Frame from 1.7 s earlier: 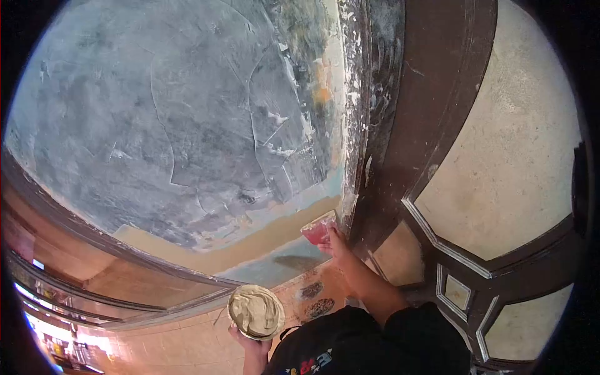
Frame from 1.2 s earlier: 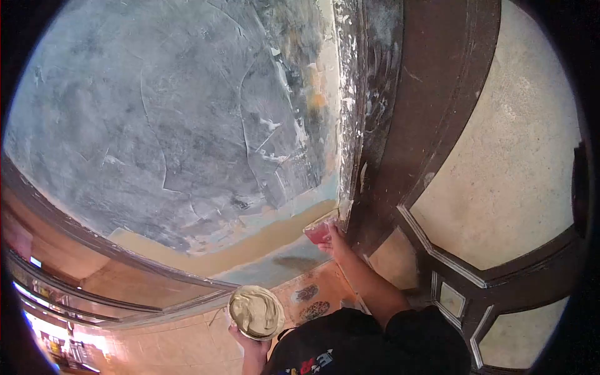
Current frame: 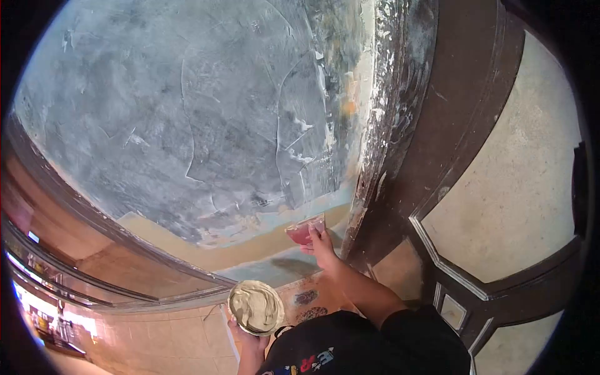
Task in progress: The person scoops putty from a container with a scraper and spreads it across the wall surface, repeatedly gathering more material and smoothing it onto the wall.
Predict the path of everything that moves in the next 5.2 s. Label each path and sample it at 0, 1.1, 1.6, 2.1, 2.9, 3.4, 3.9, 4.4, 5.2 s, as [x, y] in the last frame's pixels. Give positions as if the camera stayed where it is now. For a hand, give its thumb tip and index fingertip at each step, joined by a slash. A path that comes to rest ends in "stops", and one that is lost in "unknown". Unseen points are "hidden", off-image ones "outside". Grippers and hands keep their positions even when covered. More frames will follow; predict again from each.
round putty container: [255, 307] [249, 317] [254, 312] [242, 313] [211, 327] [210, 330] [193, 324] [186, 322] [173, 322]
red plastic scraper: [305, 230] [307, 243] [303, 261] [285, 300] [264, 314] [252, 296] [233, 284] [198, 300] [191, 306]
left hand: [229, 316]/[247, 296] [225, 325]/[241, 305] [226, 318]/[245, 297] [213, 321]/[232, 298] [186, 344]/[202, 313] [186, 343]/[207, 311] [168, 332]/[188, 311] [165, 330]/[182, 311] [161, 343]/[173, 313]
right hand: [310, 227]/[310, 230] [311, 242]/[312, 242] [313, 258]/[312, 256] [292, 298]/[293, 291] [260, 302]/[251, 301] [254, 291]/[252, 300] [251, 285]/[249, 283] [216, 313]/[204, 308] [208, 324]/[198, 319]

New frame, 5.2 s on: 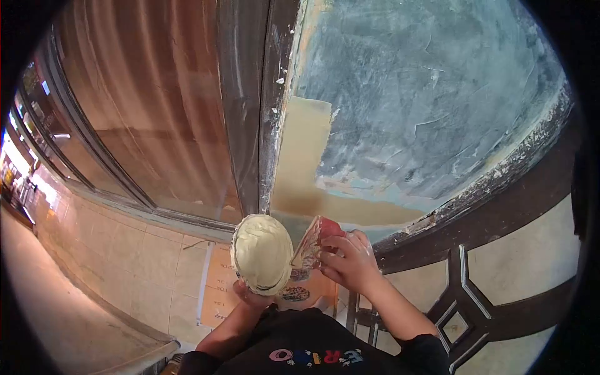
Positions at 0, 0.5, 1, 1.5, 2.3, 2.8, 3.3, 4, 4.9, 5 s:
round putty container: [262, 254] [281, 269] [272, 278] [283, 279] [317, 270] [338, 273] [322, 277] [299, 269] [304, 272] [319, 273]
red plastic scraper: [316, 242] [321, 220] [318, 236] [342, 277] [365, 235] [366, 232] [357, 235] [357, 223] [369, 232] [367, 243]
left hand: [229, 279]/[257, 242] [242, 276]/[278, 246] [249, 285]/[274, 263] [254, 269]/[282, 259] [281, 266]/[309, 249] [317, 281]/[324, 257] [294, 272]/[312, 257] [302, 293]/[275, 262] [271, 267]/[294, 251] [306, 284]/[294, 249]
right hand: [327, 269]/[325, 259] [332, 244]/[331, 247] [324, 241]/[329, 236] [351, 275]/[347, 278] [374, 233]/[369, 235] [372, 233]/[368, 235] [358, 236]/[363, 237] [361, 226]/[362, 227] [375, 232]/[372, 232] [373, 245]/[370, 244]

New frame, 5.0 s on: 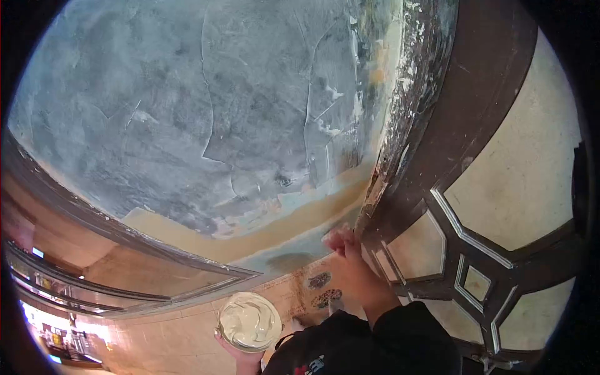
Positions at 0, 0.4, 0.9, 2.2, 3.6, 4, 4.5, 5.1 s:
round putty container: [249, 322] [268, 311] [277, 309] [201, 320] [204, 329] [200, 329] stops
red plastic scraper: [336, 237] [320, 219] [332, 217] [222, 283] [260, 275] [227, 266] [226, 265] [212, 256]
left hand: [230, 339]/[220, 310] [245, 327]/[240, 299] [239, 319]/[262, 293] [177, 335]/[194, 301] [178, 332]/[197, 313] [174, 332]/[193, 314] [171, 336]/[186, 317] [171, 325]/[193, 313]
right hand: [343, 235]/[340, 235] [331, 218]/[326, 223] [344, 216]/[342, 223] [242, 299]/[234, 297] [266, 266]/[268, 268] [235, 262]/[235, 261] [233, 264]/[235, 266] [219, 253]/[224, 255]

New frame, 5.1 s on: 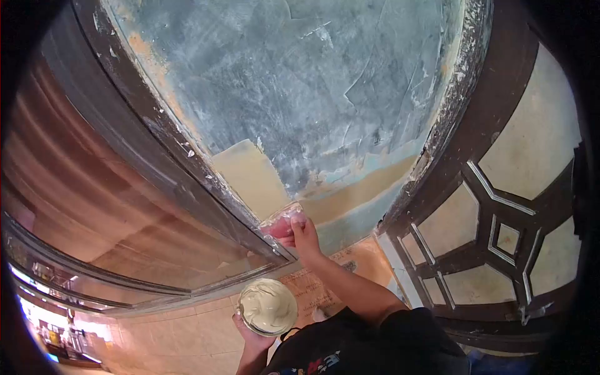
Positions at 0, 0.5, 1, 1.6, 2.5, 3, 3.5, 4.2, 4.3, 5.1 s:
round putty container: [267, 307] [266, 309] [269, 308] [271, 309] [266, 310] [271, 308] [278, 306] stops
red plastic scraper: [282, 223] [293, 220] [299, 228] [300, 232] [304, 235] [307, 229] [304, 232] [283, 219] [287, 221] [290, 223]
left hand: [233, 309]/[260, 290] [232, 310]/[260, 292] [236, 312]/[262, 293] [241, 310]/[263, 293] [234, 311]/[260, 293] [237, 313]/[263, 292] [244, 308]/[269, 290] [250, 311]/[272, 290] [249, 311]/[272, 290] [244, 309]/[272, 289]
right hand: [293, 219]/[294, 223] [304, 219]/[305, 220] [309, 225]/[309, 227] [311, 230]/[311, 232] [312, 235]/[312, 236] [318, 227]/[315, 232] [316, 231]/[315, 234] [294, 220]/[294, 218] [296, 220]/[298, 219] [301, 225]/[301, 226]

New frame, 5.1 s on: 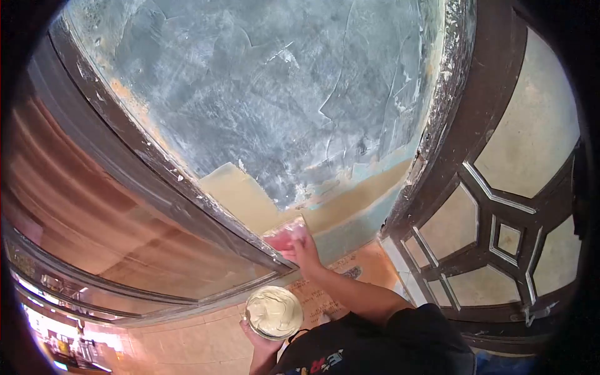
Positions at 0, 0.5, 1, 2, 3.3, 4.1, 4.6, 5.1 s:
round putty container: [274, 312] [270, 317] [277, 316] [306, 284] [346, 274] [315, 294] [281, 309] [278, 308]
red plastic scraper: [284, 234] [302, 252] [318, 248] [362, 226] [343, 215] [307, 262] [345, 265] [295, 239]
left hand: [240, 317]/[266, 298] [252, 323]/[260, 304] [248, 323]/[268, 303] [269, 295]/[293, 268] [321, 293]/[330, 260] [285, 301]/[304, 276] [251, 319]/[268, 297] [247, 321]/[260, 295]
right hand: [295, 236]/[295, 237] [310, 251]/[312, 252] [326, 247]/[327, 250] [366, 228]/[368, 222] [370, 230]/[366, 231] [326, 274]/[320, 263] [350, 254]/[352, 260] [306, 234]/[302, 237]

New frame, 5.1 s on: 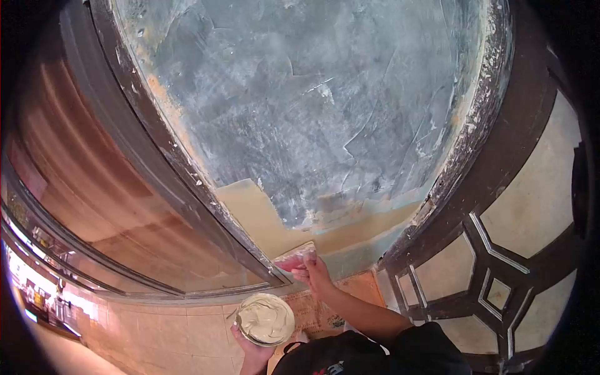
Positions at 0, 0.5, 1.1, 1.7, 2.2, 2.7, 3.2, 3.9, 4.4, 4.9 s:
red plastic scraper: [294, 258] [293, 260] [287, 251] [286, 250] [289, 254] [301, 254] [303, 260] [291, 264] [292, 267] [301, 273]
left hand: [234, 326]/[251, 305] [227, 324]/[250, 305] [251, 329]/[252, 306] [232, 323]/[256, 306] [232, 321]/[256, 304] [234, 324]/[257, 306] [236, 323]/[259, 305] [232, 321]/[258, 304] [229, 322]/[254, 304] [240, 331]/[248, 312]
right hand: [306, 256]/[302, 257] [303, 261]/[300, 263] [300, 251]/[297, 251] [294, 252]/[295, 247] [298, 255]/[298, 252] [312, 252]/[309, 253] [314, 254]/[311, 256] [300, 268]/[301, 265] [298, 270]/[301, 266] [306, 273]/[310, 268]

